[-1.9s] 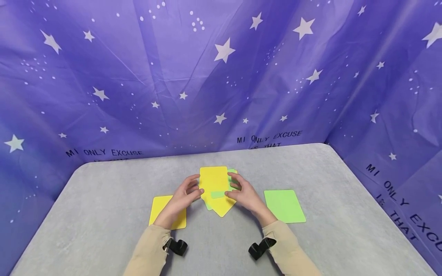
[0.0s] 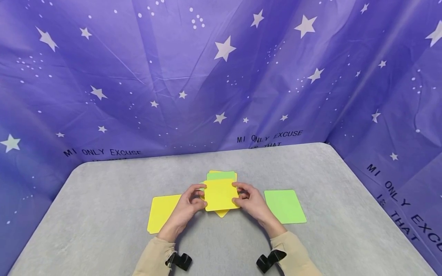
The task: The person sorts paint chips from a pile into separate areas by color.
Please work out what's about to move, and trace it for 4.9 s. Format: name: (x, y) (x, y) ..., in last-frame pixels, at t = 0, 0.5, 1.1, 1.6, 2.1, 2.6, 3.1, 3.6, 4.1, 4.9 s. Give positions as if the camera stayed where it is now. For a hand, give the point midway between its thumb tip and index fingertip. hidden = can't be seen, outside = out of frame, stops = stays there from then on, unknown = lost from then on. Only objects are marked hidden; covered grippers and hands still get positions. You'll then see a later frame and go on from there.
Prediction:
yellow paint chip: (221, 195) (214, 197) (202, 199) (194, 202) (184, 205) (177, 209) (167, 212) stops
left hand: (209, 197) (202, 200) (189, 201) (182, 204) (172, 208) (164, 210) (156, 211) (153, 211) (149, 209) (167, 207)
right hand: (236, 194) (229, 196) (218, 198) (210, 202) (201, 204) (195, 206) (186, 208) (185, 209) (186, 210) (202, 202)

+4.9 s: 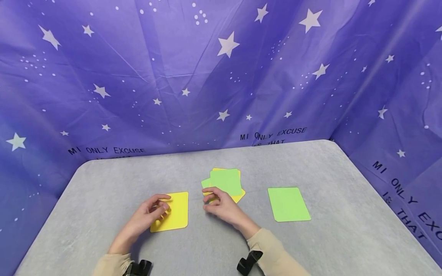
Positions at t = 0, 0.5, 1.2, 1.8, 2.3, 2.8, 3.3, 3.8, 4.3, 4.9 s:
green paint chip: (226, 182) (226, 182) (226, 182) (226, 183) (226, 183) (226, 186) (225, 192) (233, 194) (241, 196) (258, 196)
left hand: (171, 204) (185, 202) (206, 195) (213, 192) (213, 191) (212, 191) (217, 195) (225, 198) (234, 201) (252, 199)
right hand: (205, 200) (217, 195) (234, 188) (244, 184) (244, 184) (245, 186) (243, 191) (246, 195) (254, 197) (273, 197)

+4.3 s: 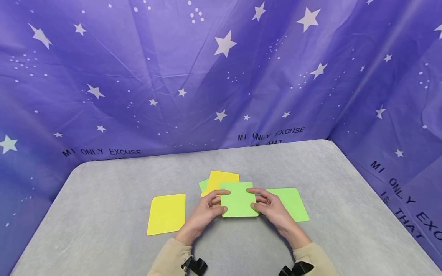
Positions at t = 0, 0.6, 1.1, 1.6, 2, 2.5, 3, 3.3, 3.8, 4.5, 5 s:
green paint chip: (239, 199) (256, 199) (269, 201) (278, 200) (283, 200) stops
left hand: (232, 202) (250, 200) (262, 202) (272, 203) (274, 206) (256, 203) (240, 198) (227, 190) (213, 180) (214, 183) (214, 184)
right hand: (252, 199) (271, 198) (284, 200) (296, 199) (301, 201) (298, 202) (288, 200) (277, 198) (261, 196) (243, 190) (242, 188)

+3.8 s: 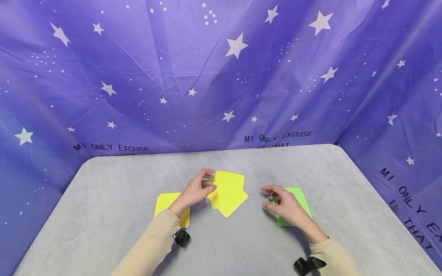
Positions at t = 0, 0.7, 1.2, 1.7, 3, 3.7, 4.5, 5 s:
yellow paint chip: (229, 184) (230, 185) (232, 185) (234, 188) (231, 193) (217, 195) (193, 200) (178, 205)
left hand: (219, 180) (220, 183) (220, 184) (220, 184) (218, 197) (203, 198) (179, 202) (165, 208)
right hand: (267, 197) (248, 191) (248, 189) (252, 189) (246, 193) (231, 196) (210, 200) (195, 205)

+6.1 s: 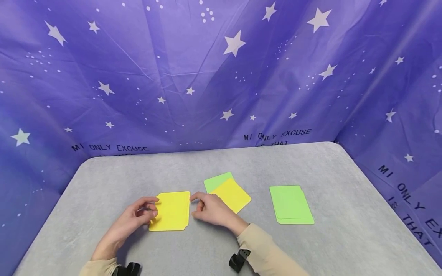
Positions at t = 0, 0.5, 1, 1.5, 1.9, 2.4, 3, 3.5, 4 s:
yellow paint chip: (231, 196) (231, 196) (231, 196) (231, 196) (232, 198) (234, 201) (229, 203) (218, 203) (200, 201)
left hand: (160, 208) (178, 207) (199, 209) (213, 213) (220, 210) (216, 208) (214, 208) (205, 205) (187, 203)
right hand: (194, 209) (210, 204) (227, 199) (240, 194) (245, 191) (248, 195) (243, 200) (234, 201) (218, 199)

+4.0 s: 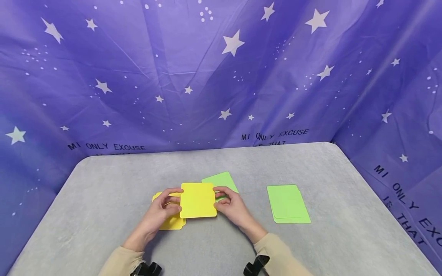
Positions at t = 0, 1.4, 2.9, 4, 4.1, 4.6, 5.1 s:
yellow paint chip: (198, 200) (165, 210) stops
left hand: (185, 202) (152, 212) (173, 210) (203, 199) (205, 199) (211, 197) (210, 196)
right hand: (216, 199) (183, 209) (202, 203) (227, 188) (230, 187) (235, 185) (239, 185)

